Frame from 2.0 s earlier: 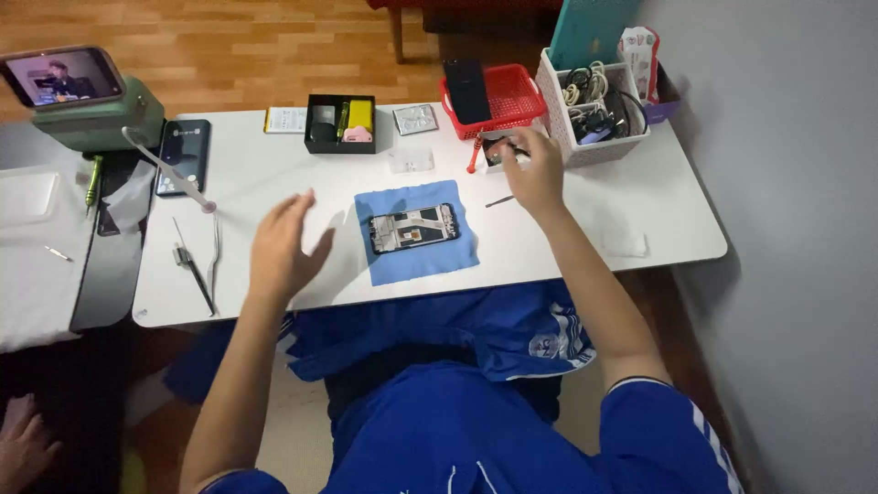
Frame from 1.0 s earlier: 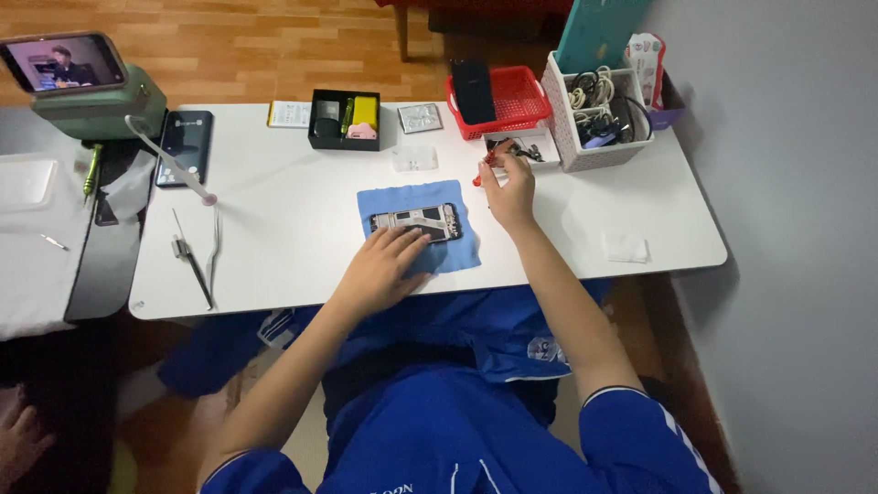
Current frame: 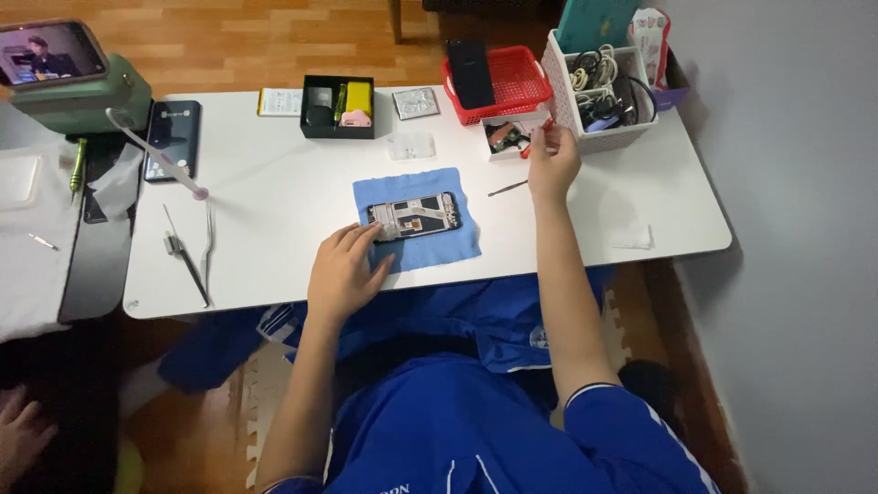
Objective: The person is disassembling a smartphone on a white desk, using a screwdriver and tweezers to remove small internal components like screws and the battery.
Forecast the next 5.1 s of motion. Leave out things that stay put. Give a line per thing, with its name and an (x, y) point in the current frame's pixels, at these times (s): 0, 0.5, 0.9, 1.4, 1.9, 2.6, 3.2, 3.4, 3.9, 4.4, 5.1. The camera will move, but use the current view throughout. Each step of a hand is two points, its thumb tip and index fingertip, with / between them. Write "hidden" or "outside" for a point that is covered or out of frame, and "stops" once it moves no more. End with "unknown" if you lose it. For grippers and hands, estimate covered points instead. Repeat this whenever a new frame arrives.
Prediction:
phone motherboard with copper shield: (499, 134) (499, 134) (499, 134) hidden hidden (385, 218) (384, 221) stops
left hand: (391, 259)/(381, 226) (389, 261)/(379, 223) (389, 262)/(379, 222) (388, 263)/(380, 222) (375, 245)/(359, 214) (374, 250)/(363, 220) (374, 248)/(370, 230) (374, 249)/(371, 234) (376, 248)/(373, 236) (374, 245)/(378, 225) (383, 243)/(376, 224)
right hand: (537, 129)/(545, 127) (545, 140)/(555, 131) (542, 150)/(554, 133) (493, 136)/(501, 114) (502, 115)/(500, 107) (377, 200)/(375, 191) (375, 203)/(370, 196) (375, 203)/(371, 198) (375, 203)/(373, 198) (376, 203)/(372, 200) (377, 208)/(378, 209)

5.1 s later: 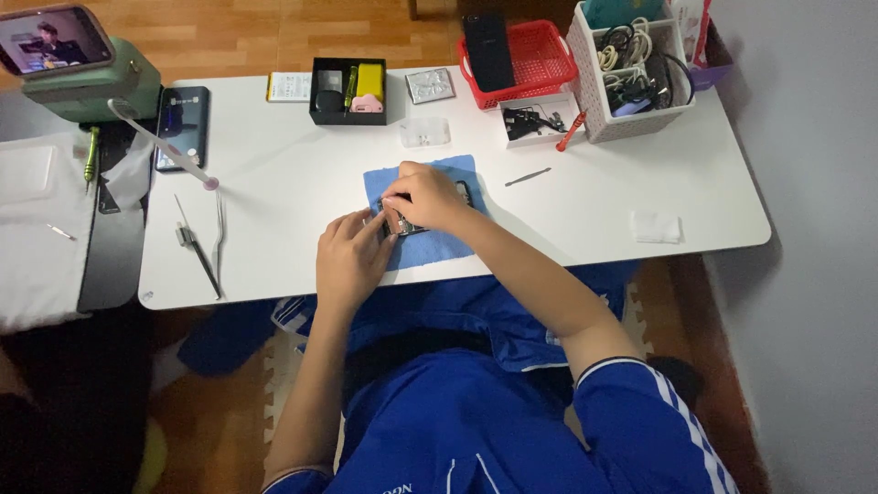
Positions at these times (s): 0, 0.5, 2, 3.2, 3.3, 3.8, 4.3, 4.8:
left hand: (393, 237)/(386, 217) (385, 232)/(381, 213) (383, 196)/(388, 178) (369, 232)/(359, 215) (370, 233)/(359, 214) (404, 244)/(394, 217) (395, 241)/(390, 219) (396, 242)/(391, 215)
right hand: (387, 199)/(388, 200) (388, 201)/(388, 196) (396, 208)/(389, 190) (390, 205)/(394, 204) (390, 206)/(392, 201) (394, 206)/(399, 191) (400, 219)/(409, 209) (400, 223)/(411, 216)

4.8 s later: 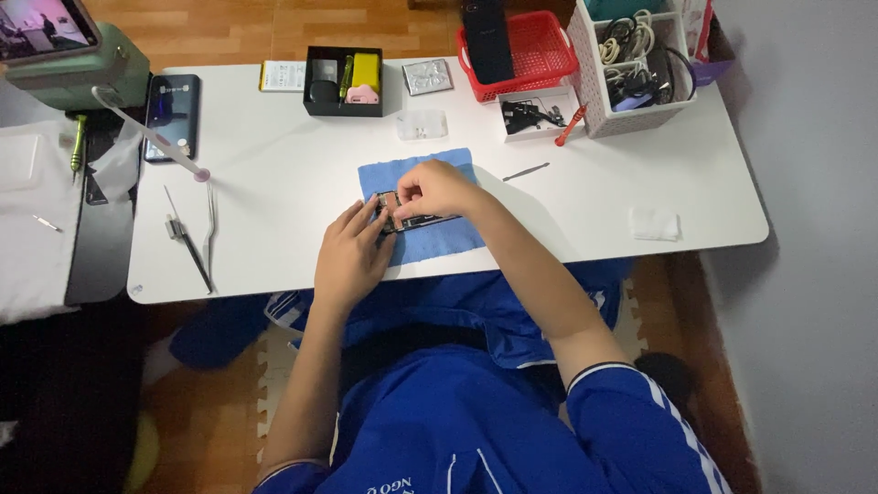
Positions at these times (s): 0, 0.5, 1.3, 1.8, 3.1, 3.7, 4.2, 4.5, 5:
left hand: (393, 237)/(389, 209) (392, 237)/(388, 210) (393, 236)/(389, 212) (392, 237)/(390, 211) (407, 246)/(406, 222) (409, 234)/(407, 221) (407, 231)/(403, 223) (408, 231)/(406, 220) (400, 234)/(397, 206)
right hand: (398, 218)/(409, 210) (398, 216)/(406, 207) (394, 209)/(412, 205) (400, 212)/(415, 206) (460, 168)/(462, 170) stops

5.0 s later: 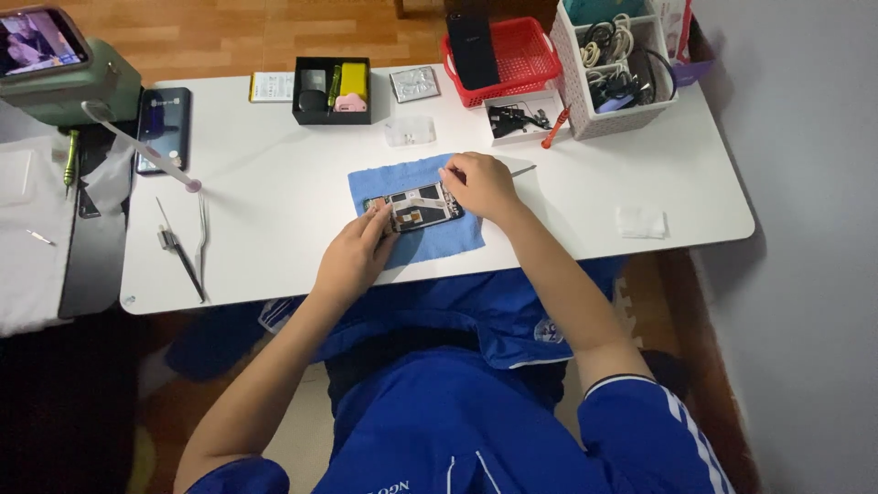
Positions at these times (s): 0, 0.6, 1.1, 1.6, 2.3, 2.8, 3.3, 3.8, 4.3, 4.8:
left hand: (391, 237)/(387, 209) (390, 235)/(398, 202) (390, 238)/(393, 225) (393, 234)/(392, 223) stops
right hand: (445, 172)/(447, 176) (445, 173)/(447, 176) (447, 176)/(446, 177) (444, 180)/(446, 178) (445, 179)/(446, 179) (445, 180)/(446, 179) (444, 181)/(446, 179) (445, 180)/(446, 179) (520, 121)/(517, 109) (536, 103)/(540, 104)

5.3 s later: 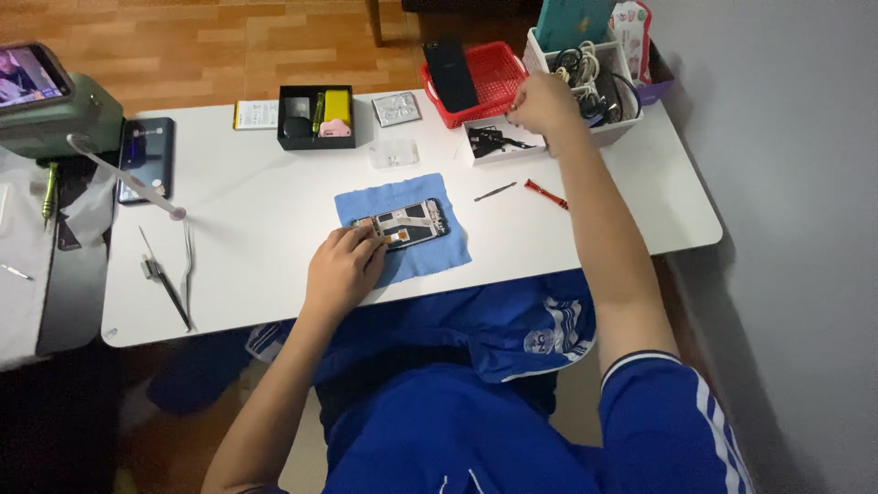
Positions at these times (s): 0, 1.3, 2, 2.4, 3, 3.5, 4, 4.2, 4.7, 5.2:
small phone circuit board: (512, 108) (437, 214) stops
left hand: (384, 245)/(380, 240) (376, 242)/(374, 235) (377, 239)/(373, 231) (394, 257)/(393, 239) (453, 267)/(441, 229) (440, 253)/(433, 239) (439, 253)/(433, 241) (439, 253)/(433, 240) (444, 257)/(437, 230) (444, 255)/(443, 231)
right hand: (509, 119)/(516, 124) (438, 214)/(438, 208) (436, 214)/(431, 208) (439, 216)/(437, 186) (443, 213)/(440, 205) (442, 220)/(438, 209) (438, 217)/(435, 208) (438, 221)/(434, 210) (437, 218)/(431, 214) (442, 214)/(439, 207)

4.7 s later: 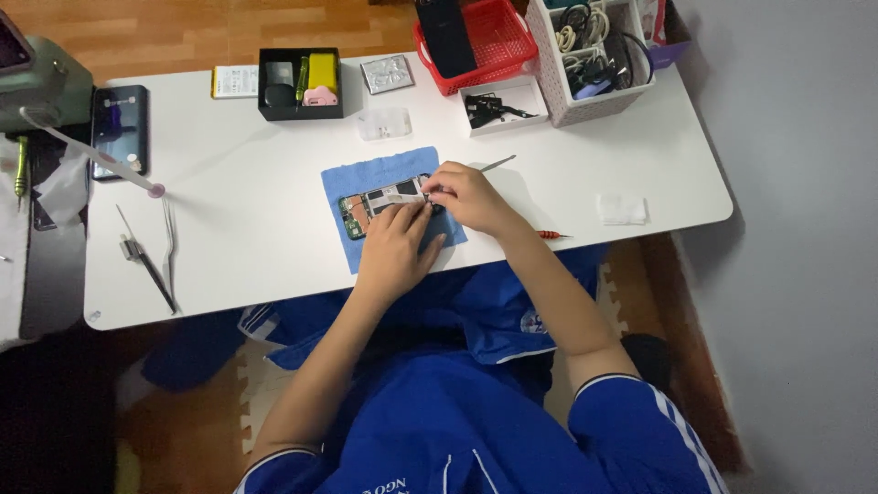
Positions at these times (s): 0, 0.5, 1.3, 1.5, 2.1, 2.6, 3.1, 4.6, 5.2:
red screwdriver: (545, 233) (545, 233) (545, 233) (545, 233) (577, 150) (559, 118) (553, 118) stops
black flex cable: (516, 111) (516, 111) (516, 111) (516, 111) (516, 111) (515, 108) (518, 108) (396, 161) (394, 198)
left hand: (438, 237)/(430, 208) (438, 235)/(437, 210) (440, 238)/(440, 212) (438, 237)/(433, 210) (467, 190)/(464, 173) (488, 103)/(489, 101) (493, 108)/(489, 100) (407, 174)/(393, 138) (371, 207)/(370, 199)
right hand: (430, 195)/(424, 191) (436, 191)/(433, 183) (511, 139)/(505, 131) (526, 229)/(540, 206) (560, 146)/(572, 142) (543, 106)/(551, 111) (538, 111)/(547, 121) (417, 182)/(410, 169) (420, 179)/(420, 173)

